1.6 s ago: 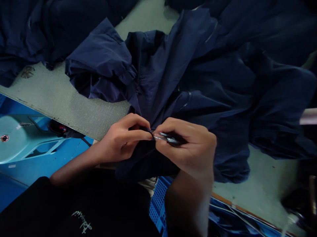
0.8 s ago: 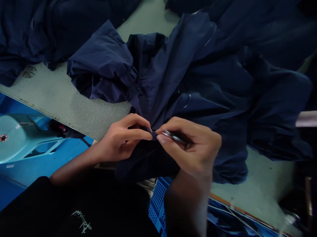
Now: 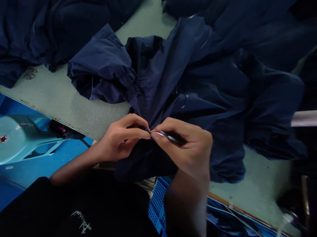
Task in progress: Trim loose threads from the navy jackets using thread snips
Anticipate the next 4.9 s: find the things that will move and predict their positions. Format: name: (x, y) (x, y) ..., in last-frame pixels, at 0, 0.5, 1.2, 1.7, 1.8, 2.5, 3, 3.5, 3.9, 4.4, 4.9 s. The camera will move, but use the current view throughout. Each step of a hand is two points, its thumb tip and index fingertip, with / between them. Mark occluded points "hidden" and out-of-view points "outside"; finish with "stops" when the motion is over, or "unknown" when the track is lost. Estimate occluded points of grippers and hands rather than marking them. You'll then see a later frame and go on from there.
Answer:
metal thread snips: (168, 137) (175, 127) (163, 138) (163, 139) (163, 139) (162, 139) (162, 138) (163, 138) (164, 137) (170, 138) (192, 128)
left hand: (142, 135)/(152, 139) (137, 133)/(142, 134) (139, 138)/(144, 143) (142, 139)/(146, 144) (142, 139)/(146, 144) (140, 139)/(145, 144) (140, 138)/(145, 143) (139, 138)/(145, 143) (139, 138)/(145, 143) (141, 137)/(152, 142) (142, 137)/(151, 142)
right hand: (153, 133)/(154, 137) (171, 128)/(167, 119) (151, 137)/(149, 135) (152, 139)/(150, 137) (151, 139)/(150, 137) (152, 139)/(149, 137) (151, 138)/(149, 137) (152, 136)/(152, 136) (152, 137)/(151, 135) (149, 134)/(153, 136) (168, 120)/(167, 131)

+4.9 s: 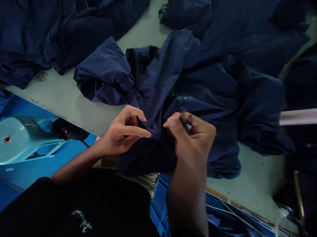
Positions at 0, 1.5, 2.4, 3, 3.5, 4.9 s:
navy jacket: (184, 99) (186, 108) (186, 106) (186, 107) stops
metal thread snips: (186, 124) (165, 148) (175, 133) (162, 135) (160, 139) (162, 150)
left hand: (143, 133)/(151, 137) (141, 133)/(141, 132) (141, 141)/(148, 142) (127, 139)/(135, 138) (138, 142)/(134, 136) (141, 145)/(148, 146)
right hand: (165, 117)/(164, 127) (159, 146)/(152, 150) (165, 137)/(159, 139) (149, 133)/(148, 131) (147, 136)/(147, 136) (153, 148)/(158, 139)

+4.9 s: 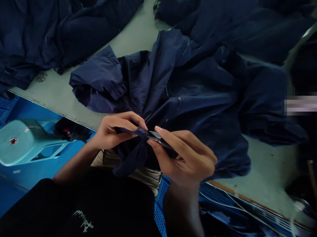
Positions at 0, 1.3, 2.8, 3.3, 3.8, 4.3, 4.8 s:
right hand: (152, 140)/(155, 128) (153, 139)/(154, 131) (151, 140)/(151, 133) (153, 140)/(152, 133) (151, 142)/(150, 135) (153, 138)/(153, 132) (149, 140)/(150, 134)

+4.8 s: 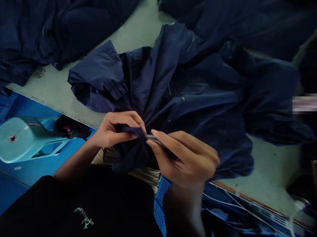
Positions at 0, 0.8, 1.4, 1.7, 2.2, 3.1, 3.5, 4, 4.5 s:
metal thread snips: (158, 141) (157, 141) (157, 141) (160, 141) (166, 146) (166, 146) (170, 138) (165, 136) (170, 137)
right hand: (152, 139)/(153, 133) (151, 140)/(151, 134) (151, 140)/(150, 133) (154, 137)/(155, 133) (147, 136)/(148, 134) (150, 135)/(149, 134) (153, 132)/(150, 135) (152, 133)/(151, 138) (154, 134)/(154, 129)

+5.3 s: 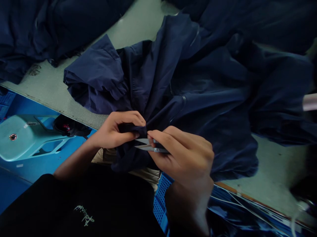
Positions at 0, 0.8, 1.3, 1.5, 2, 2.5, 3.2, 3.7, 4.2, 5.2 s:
metal thread snips: (154, 146) (164, 140) (155, 141) (155, 139) (163, 137) (159, 136) (160, 135) (163, 136) (169, 135) (160, 137)
left hand: (141, 136)/(144, 135) (141, 136)/(144, 134) (138, 134)/(142, 133) (138, 134)/(143, 132) (139, 133)/(142, 132) (138, 133)/(141, 131) (145, 140)/(143, 132) (145, 139)/(144, 130) (146, 138)/(140, 130) (143, 136)/(138, 117)
right hand: (154, 136)/(150, 138) (153, 134)/(149, 136) (149, 135)/(147, 136) (150, 134)/(148, 135) (151, 132)/(148, 134) (151, 134)/(148, 134) (151, 134)/(150, 135) (151, 135)/(151, 136) (157, 132)/(157, 135) (147, 135)/(146, 129)

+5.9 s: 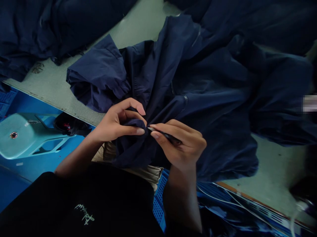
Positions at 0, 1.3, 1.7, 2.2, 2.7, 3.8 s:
navy jacket: (188, 95) (192, 99) (204, 115) (208, 116) (206, 112) (203, 107)
metal thread snips: (163, 134) (146, 173) (156, 209) (165, 211) (167, 202) (167, 169)
left hand: (145, 133)/(141, 114) (138, 130)/(143, 121) (141, 175)/(160, 189) (139, 174)/(138, 183) (149, 180)/(135, 181) (153, 179)/(158, 161)
right hand: (151, 132)/(150, 126) (155, 167)/(144, 158) (171, 196)/(160, 198) (177, 198)/(167, 200) (169, 185)/(166, 188) (150, 161)/(152, 156)

